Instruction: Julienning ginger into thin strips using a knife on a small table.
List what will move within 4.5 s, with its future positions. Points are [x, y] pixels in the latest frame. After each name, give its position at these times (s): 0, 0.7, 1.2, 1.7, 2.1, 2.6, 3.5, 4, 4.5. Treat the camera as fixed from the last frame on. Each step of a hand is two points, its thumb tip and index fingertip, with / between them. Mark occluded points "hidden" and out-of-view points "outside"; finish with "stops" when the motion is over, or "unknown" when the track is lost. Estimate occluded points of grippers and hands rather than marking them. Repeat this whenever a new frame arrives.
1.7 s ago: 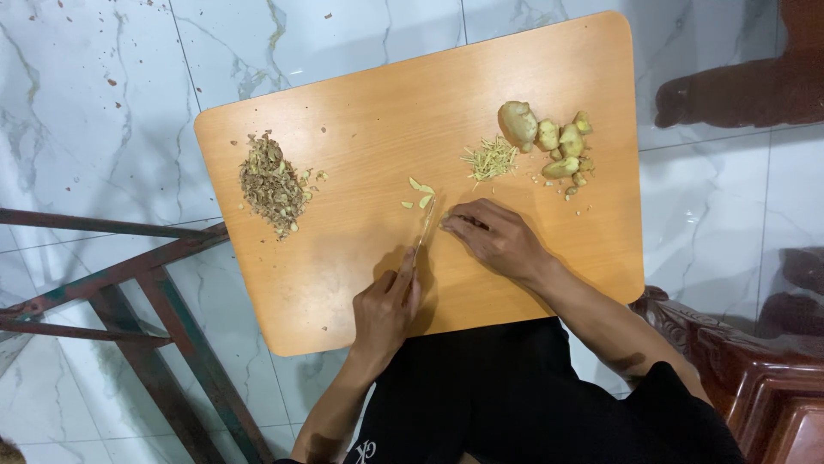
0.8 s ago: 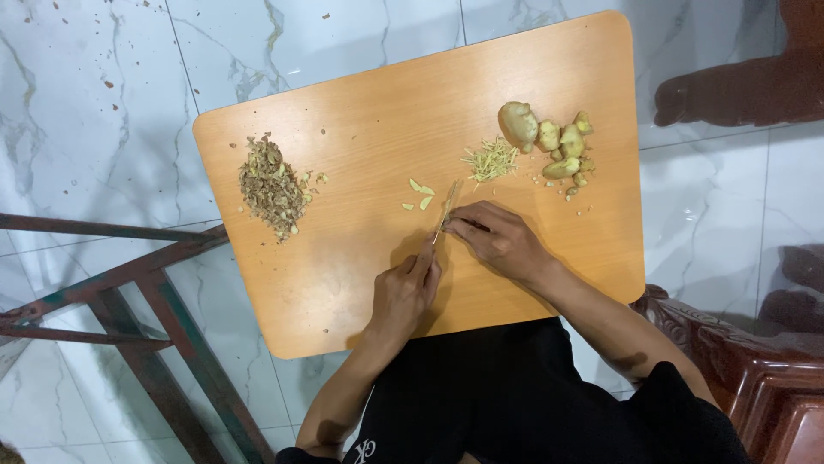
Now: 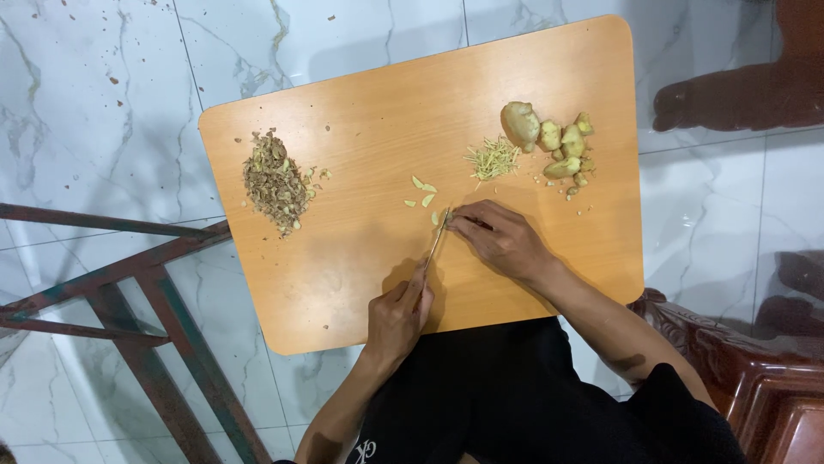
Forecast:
small knife with yellow handle: [429, 255] [434, 249] [427, 255] [433, 253] [438, 240] [432, 256] [434, 254] [436, 254] [425, 247]
left hand: [421, 282]/[425, 261] [425, 281]/[428, 263] [419, 284]/[423, 261] [425, 286]/[428, 265] [432, 270]/[436, 250] [427, 284]/[429, 268] [424, 282]/[430, 262] [431, 282]/[435, 265] [420, 275]/[422, 261]

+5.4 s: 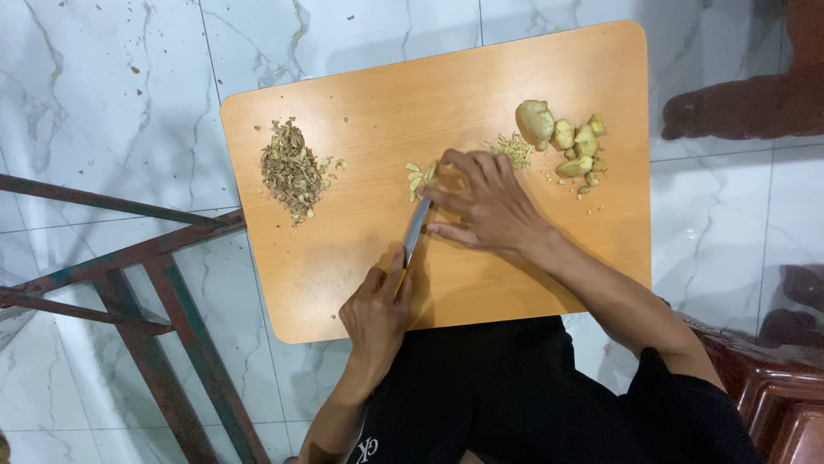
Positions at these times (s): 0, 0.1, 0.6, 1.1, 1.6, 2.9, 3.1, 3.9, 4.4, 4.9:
small knife with yellow handle: [408, 245] [403, 247] [434, 245] [442, 239] [455, 208] [449, 228] [447, 240] [442, 240] [421, 236] [415, 262]
left hand: [404, 270]/[403, 249] [397, 276]/[395, 256] [434, 276]/[429, 251] [440, 267]/[442, 239] [454, 237]/[455, 210] [447, 256]/[448, 232] [443, 266]/[444, 242] [436, 265]/[438, 241] [415, 260]/[417, 239] [402, 281]/[406, 272]
right hand: [427, 228]/[419, 194] [426, 221]/[425, 190] [470, 219]/[466, 214] [465, 201]/[462, 207] [465, 198]/[465, 205] [470, 202]/[466, 205] stops

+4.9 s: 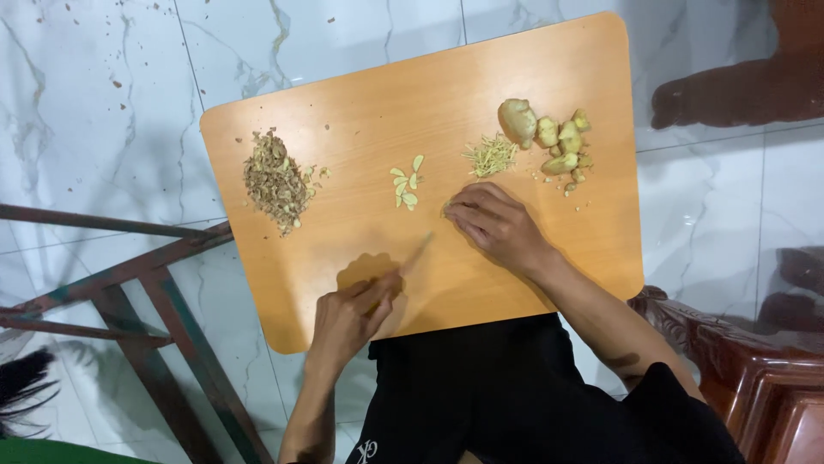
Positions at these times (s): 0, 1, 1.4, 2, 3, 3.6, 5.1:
small knife with yellow handle: [402, 271] [385, 255] [432, 238] [436, 234] [439, 231] [435, 244] [437, 244]
left hand: [390, 290]/[393, 281] [380, 282]/[383, 258] [429, 270]/[435, 241] [430, 267]/[437, 236] [435, 262]/[437, 230] [427, 274]/[435, 245] [434, 273]/[439, 246]
right hand: [453, 213]/[446, 214] [446, 213]/[440, 195] [455, 214]/[449, 215] [455, 209]/[454, 213] stops

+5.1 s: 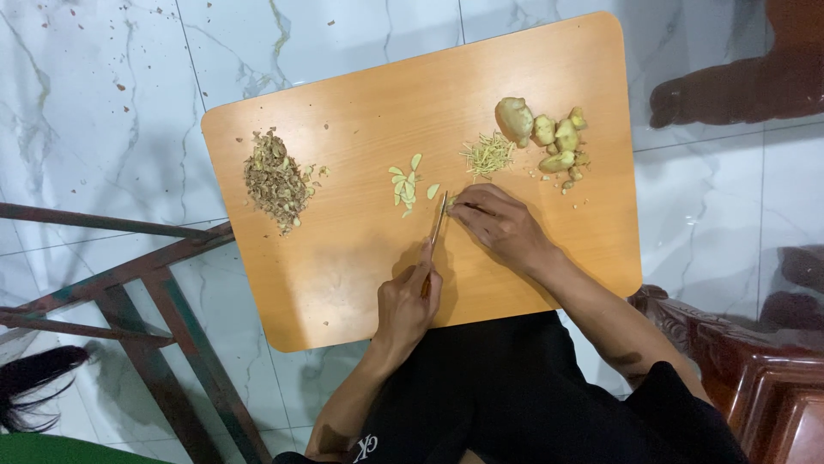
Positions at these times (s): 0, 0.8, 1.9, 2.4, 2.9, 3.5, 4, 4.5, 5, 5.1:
small knife with yellow handle: [433, 240] [439, 234] [436, 240] [426, 238] [437, 245] [443, 227] [444, 229] [447, 216] [439, 248] [441, 246]
left hand: [430, 269]/[434, 241] [436, 266]/[440, 240] [431, 267]/[435, 238] [422, 267]/[424, 235] [431, 276]/[435, 246] [438, 257]/[443, 229] [440, 260]/[443, 231] [442, 244]/[445, 216] [434, 280]/[437, 251] [438, 279]/[439, 250]

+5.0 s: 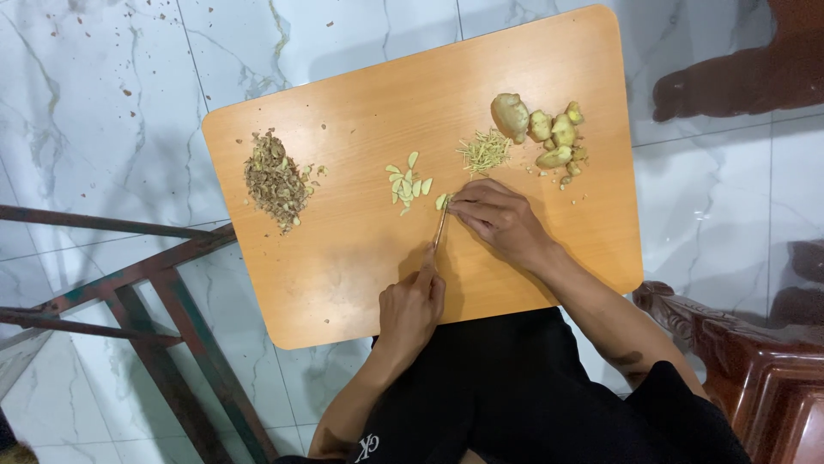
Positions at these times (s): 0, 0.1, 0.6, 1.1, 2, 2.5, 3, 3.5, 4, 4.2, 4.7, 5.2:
small knife with yellow handle: [435, 245] [437, 243] [435, 247] [440, 230] [427, 233] [433, 238] [436, 239] [443, 217] [444, 219] [444, 222] [442, 228] [441, 232]
thin ginger slice: [442, 201] [442, 201] [442, 201] [442, 201] [431, 200] [418, 194] stops
left hand: [430, 277]/[434, 248] [434, 276]/[435, 246] [430, 279]/[436, 249] [439, 258]/[441, 241] [428, 261]/[430, 243] [430, 270]/[431, 237] [433, 271]/[435, 238] [440, 248]/[442, 214] [442, 249]/[445, 217] [441, 256]/[442, 222] [441, 260]/[441, 229] [440, 262]/[443, 239]

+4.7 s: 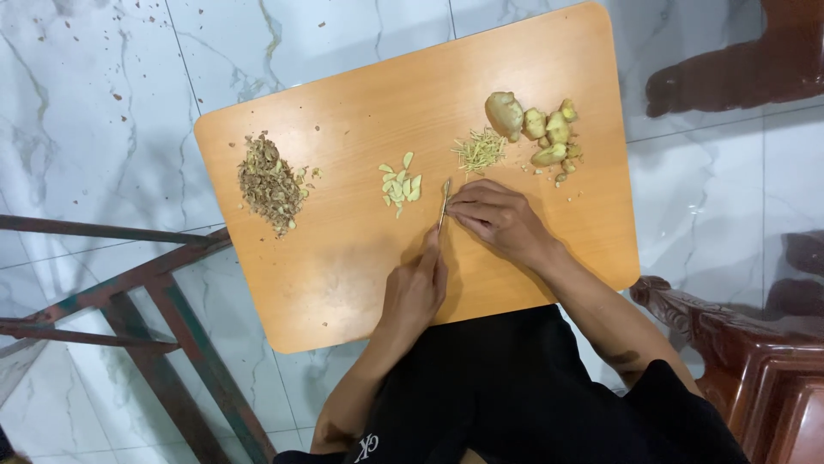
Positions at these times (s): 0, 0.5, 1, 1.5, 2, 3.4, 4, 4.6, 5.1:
small knife with yellow handle: [439, 227] [438, 231] [419, 239] [413, 238] [405, 239] [428, 241] [431, 235] [434, 232] [432, 240]
thin ginger slice: hidden [441, 199] [427, 204] [424, 201] [411, 195] stops
left hand: [438, 260]/[438, 228] [437, 262]/[440, 238] [415, 272]/[419, 240] [401, 269]/[417, 238] [397, 275]/[403, 243] [424, 277]/[425, 243] [426, 275]/[427, 238] [431, 272]/[429, 234] [431, 278]/[429, 243]
right hand: [453, 211]/[446, 212] [453, 212]/[447, 213] [453, 211]/[447, 213] [449, 210]/[442, 205] [447, 210]/[412, 194] [447, 207]/[441, 210] stops

